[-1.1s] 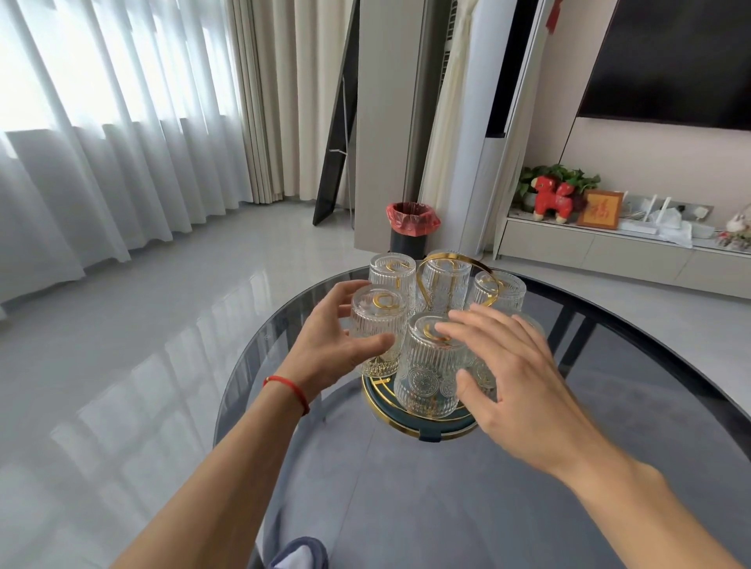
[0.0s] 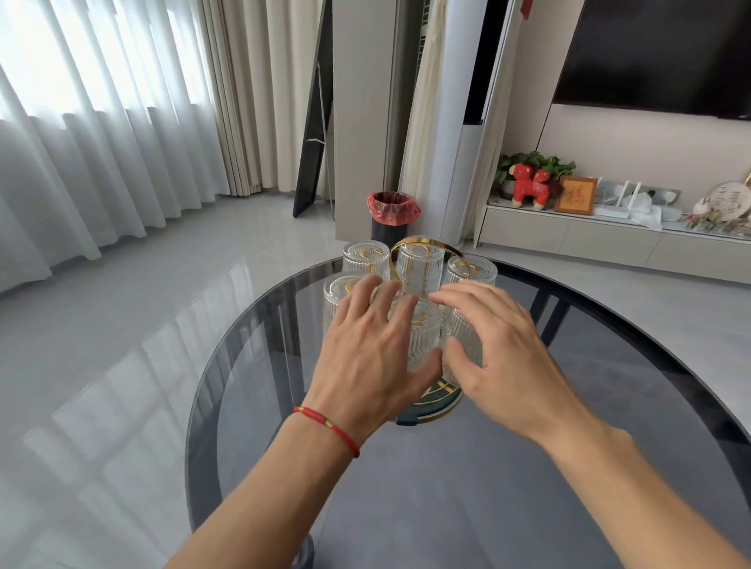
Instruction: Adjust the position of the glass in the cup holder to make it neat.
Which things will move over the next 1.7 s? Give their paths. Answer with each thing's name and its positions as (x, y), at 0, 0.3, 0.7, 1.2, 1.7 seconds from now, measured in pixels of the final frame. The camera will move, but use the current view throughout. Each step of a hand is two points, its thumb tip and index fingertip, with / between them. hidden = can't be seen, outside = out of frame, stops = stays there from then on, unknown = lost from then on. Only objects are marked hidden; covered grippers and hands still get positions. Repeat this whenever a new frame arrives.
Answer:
ribbed clear glass: (417, 338) (409, 349) stops
left hand: (436, 345)/(407, 301) (426, 347)/(411, 309) (412, 369)/(410, 317) (405, 362)/(398, 330) (405, 359)/(399, 332)
right hand: (450, 339)/(430, 295) (458, 333)/(440, 296) (454, 334)/(431, 302) (446, 341)/(420, 315) (450, 342)/(423, 314)

